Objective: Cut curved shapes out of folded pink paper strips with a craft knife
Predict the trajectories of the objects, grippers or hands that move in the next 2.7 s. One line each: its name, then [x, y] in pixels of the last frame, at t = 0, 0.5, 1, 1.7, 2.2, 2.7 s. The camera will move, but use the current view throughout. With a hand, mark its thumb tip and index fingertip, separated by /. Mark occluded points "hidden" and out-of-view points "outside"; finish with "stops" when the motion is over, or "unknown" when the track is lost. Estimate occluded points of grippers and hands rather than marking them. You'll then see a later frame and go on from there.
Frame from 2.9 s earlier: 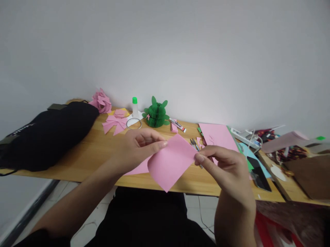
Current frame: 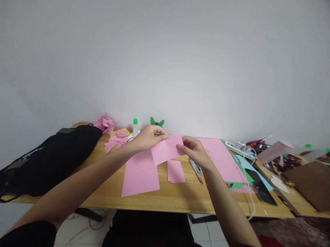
left hand: [169, 137]/[167, 139] [170, 140]/[170, 143] [167, 138]/[166, 141] [162, 140]/[164, 142] [158, 140]/[159, 142] [157, 141]/[158, 143]
right hand: [177, 145]/[177, 146] [177, 141]/[175, 142] [185, 136]/[187, 137] [177, 138]/[181, 143] [172, 139]/[174, 141] [173, 139]/[179, 145]

